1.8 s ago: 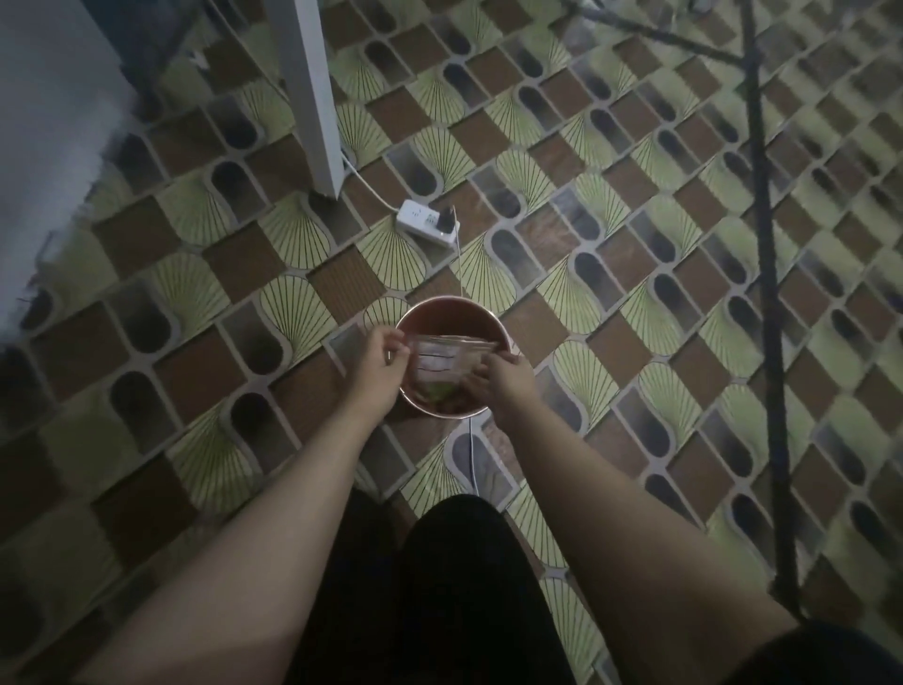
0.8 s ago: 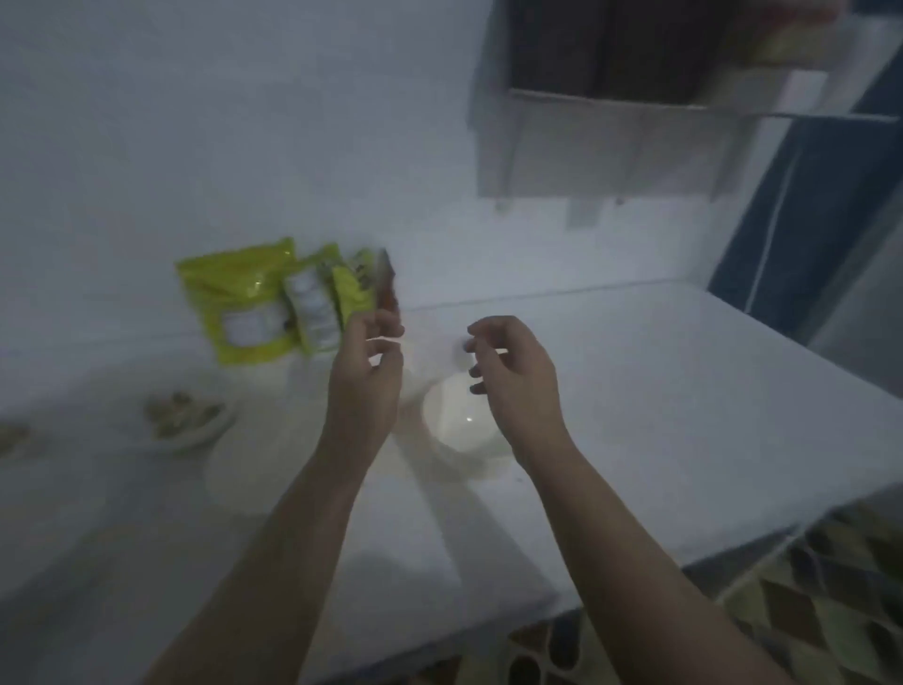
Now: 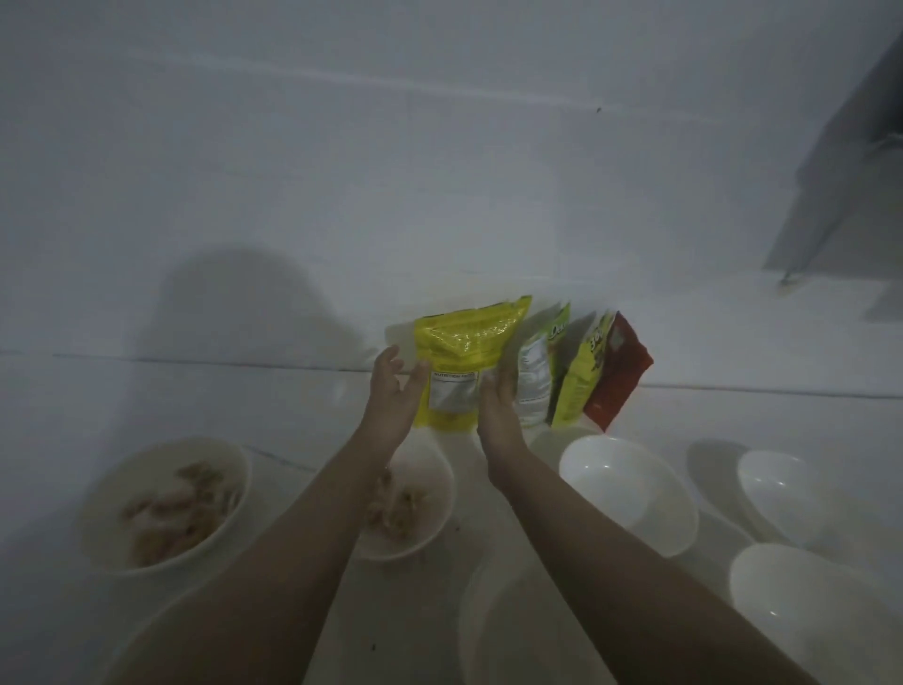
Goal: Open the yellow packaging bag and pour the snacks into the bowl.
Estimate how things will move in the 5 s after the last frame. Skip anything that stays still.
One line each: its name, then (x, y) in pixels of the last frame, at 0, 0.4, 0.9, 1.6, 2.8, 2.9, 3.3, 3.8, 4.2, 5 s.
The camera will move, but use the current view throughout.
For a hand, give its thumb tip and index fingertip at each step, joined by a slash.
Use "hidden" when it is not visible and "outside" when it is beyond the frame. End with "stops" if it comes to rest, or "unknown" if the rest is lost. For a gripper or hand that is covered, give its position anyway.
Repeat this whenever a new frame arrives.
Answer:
yellow snack bag with nutrition label: (460, 362) (448, 359) (468, 318) outside outside outside outside outside outside outside
left hand: (423, 362)/(398, 349) (406, 334)/(448, 346) (409, 291)/(460, 304) outside outside outside outside outside outside outside
right hand: (488, 367)/(504, 354) (484, 352)/(489, 344) (512, 314)/(523, 297) outside outside outside outside outside outside outside

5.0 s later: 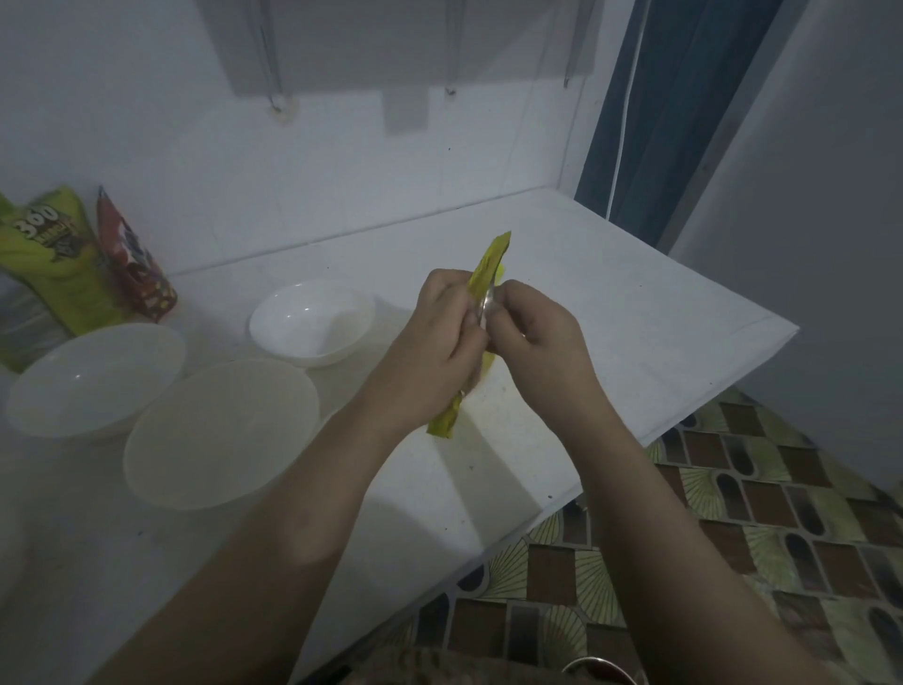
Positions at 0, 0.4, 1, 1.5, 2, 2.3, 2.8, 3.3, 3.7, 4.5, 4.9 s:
yellow snack bag with nutrition label: (480, 332) (480, 344) (482, 351) (476, 356) (470, 364) (473, 359) (471, 362) (463, 326) (459, 266) outside outside
left hand: (476, 312)/(486, 326) (472, 303)/(488, 301) (472, 293)/(478, 318) (478, 299)/(478, 326) (475, 297)/(461, 328) (475, 292)/(460, 321) (479, 301)/(462, 320) (440, 262)/(429, 287) (404, 221)/(414, 254) outside outside
right hand: (494, 310)/(501, 339) (491, 295)/(481, 322) (492, 287)/(494, 320) (492, 294)/(488, 325) (482, 287)/(477, 320) (488, 281)/(484, 316) (484, 292)/(491, 316) (467, 286)/(476, 317) (503, 228)/(508, 263) outside outside

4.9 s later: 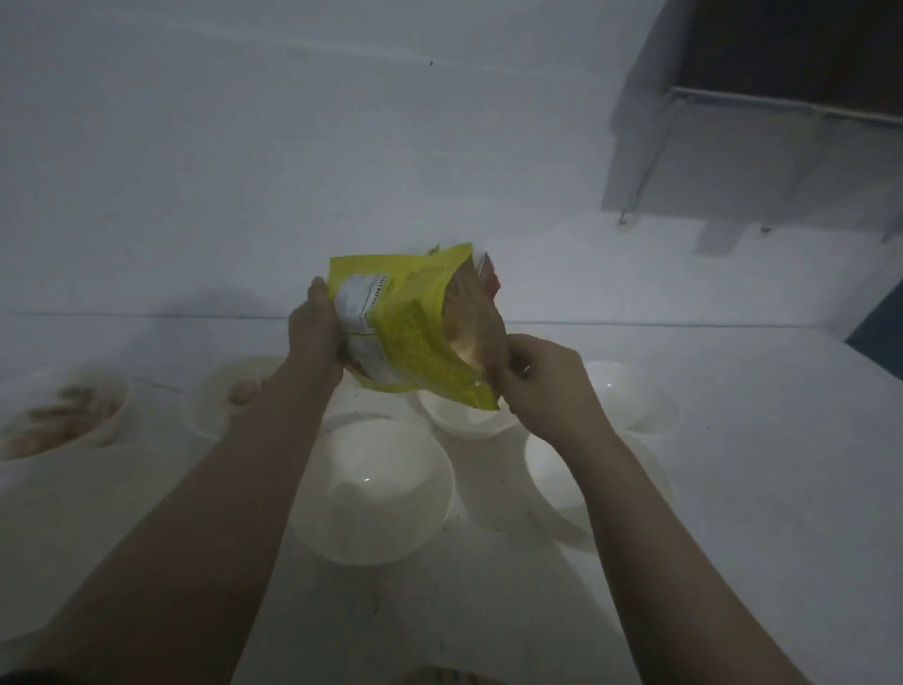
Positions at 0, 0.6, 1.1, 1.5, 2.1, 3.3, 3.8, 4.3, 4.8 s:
yellow snack bag with nutrition label: (413, 322) (401, 316) (409, 313) (413, 309) (409, 307) (404, 304) (395, 295) (399, 288) (442, 305)
left hand: (322, 280)/(344, 296) (315, 260)/(331, 294) (330, 251)/(340, 287) (333, 245)/(341, 283) (333, 238)/(338, 278) (322, 237)/(327, 281) (301, 237)/(314, 280) (293, 238)/(313, 281) (320, 265)/(357, 304)
right hand: (491, 357)/(490, 378) (489, 281)/(484, 289) (493, 296)/(486, 302) (494, 296)/(488, 303) (494, 296)/(487, 303) (490, 289)/(485, 297) (486, 274)/(476, 273) (495, 257)/(481, 249) (531, 264)/(517, 257)

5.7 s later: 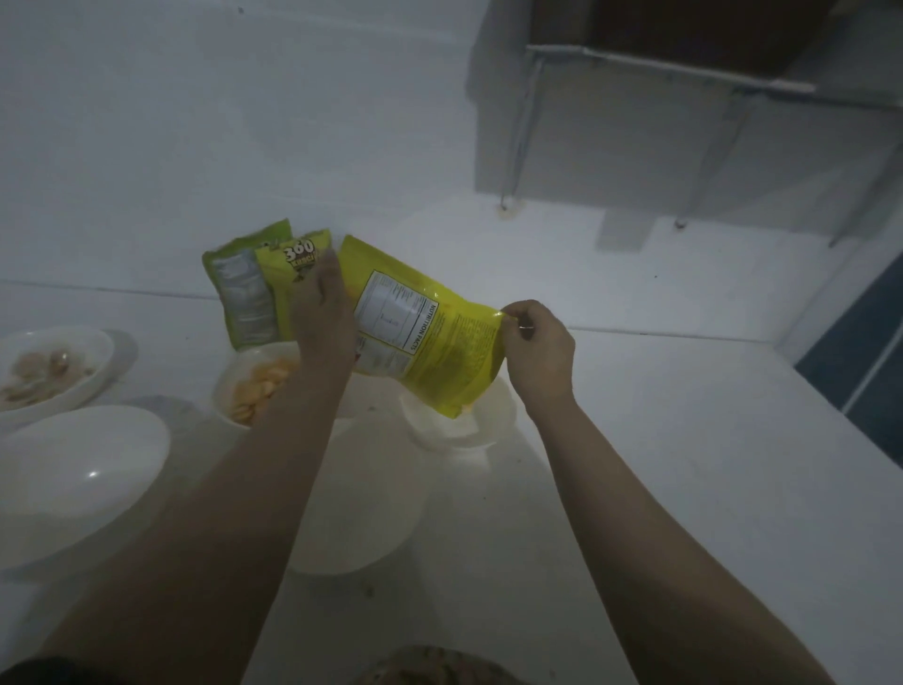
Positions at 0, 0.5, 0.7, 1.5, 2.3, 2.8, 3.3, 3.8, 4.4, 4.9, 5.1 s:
yellow snack bag with nutrition label: (419, 328) (415, 326) (415, 324) (413, 311) (429, 330) (441, 321) (461, 309) (464, 306) (461, 326) (469, 331) (478, 319)
left hand: (324, 247)/(354, 289) (332, 242)/(336, 288) (335, 239)/(337, 284) (342, 219)/(338, 267) (383, 231)/(374, 278) (397, 266)/(357, 251) (427, 259)/(435, 258) (417, 260)/(430, 251) (426, 284)/(439, 268) (437, 295)/(447, 276) (437, 335)/(447, 314)
right hand: (513, 322)/(500, 317) (501, 330)/(489, 328) (502, 328)/(490, 326) (507, 325)/(495, 323) (438, 258)/(431, 267) (491, 254)/(481, 261) (536, 296)/(518, 287) (540, 281)/(519, 270) (504, 288)/(502, 289) (511, 284)/(509, 291) (523, 272)/(521, 281)

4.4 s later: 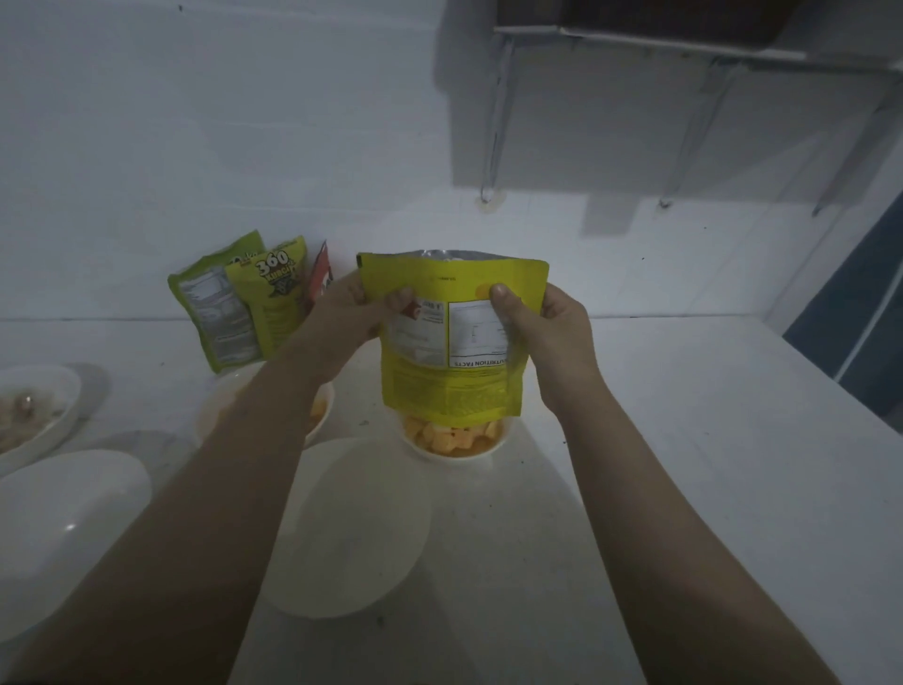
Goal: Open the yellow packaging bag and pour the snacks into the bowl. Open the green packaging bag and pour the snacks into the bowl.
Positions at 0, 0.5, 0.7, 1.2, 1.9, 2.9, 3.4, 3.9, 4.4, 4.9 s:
yellow snack bag with nutrition label: (453, 336) (462, 340) (470, 327) (474, 322) (441, 303) outside outside outside outside hidden
left hand: (412, 293)/(424, 274) (424, 303)/(433, 282) (428, 344)/(436, 320) (435, 375)/(437, 347) (406, 282)/(410, 265) outside outside outside outside (57, 515)/(83, 425)
right hand: (495, 291)/(493, 291) (502, 286)/(500, 294) (514, 273)/(512, 282) (518, 273)/(515, 284) (481, 373)/(485, 364) outside outside outside outside (216, 510)/(200, 459)

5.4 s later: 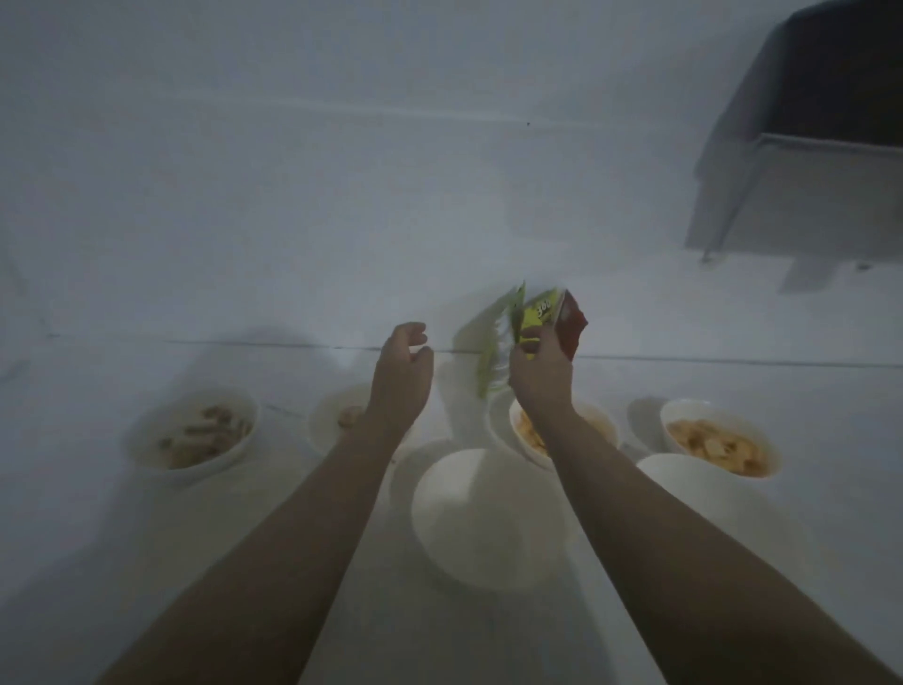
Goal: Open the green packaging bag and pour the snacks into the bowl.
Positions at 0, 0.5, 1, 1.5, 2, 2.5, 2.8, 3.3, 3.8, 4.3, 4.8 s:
green Deka snack bag: (499, 346) (501, 334) (480, 311) (365, 295) (60, 377) outside outside outside outside outside (25, 457)
left hand: (424, 349)/(424, 328) (472, 333)/(472, 334) (466, 312)/(461, 318) (354, 289)/(313, 287) (33, 376)/outside outside outside outside outside outside outside/(45, 437)
right hand: (516, 350)/(518, 335) (481, 342)/(506, 329) (489, 317)/(480, 323) (419, 271)/(399, 297) (117, 349)/(98, 335) (42, 406)/outside outside outside outside outside outside

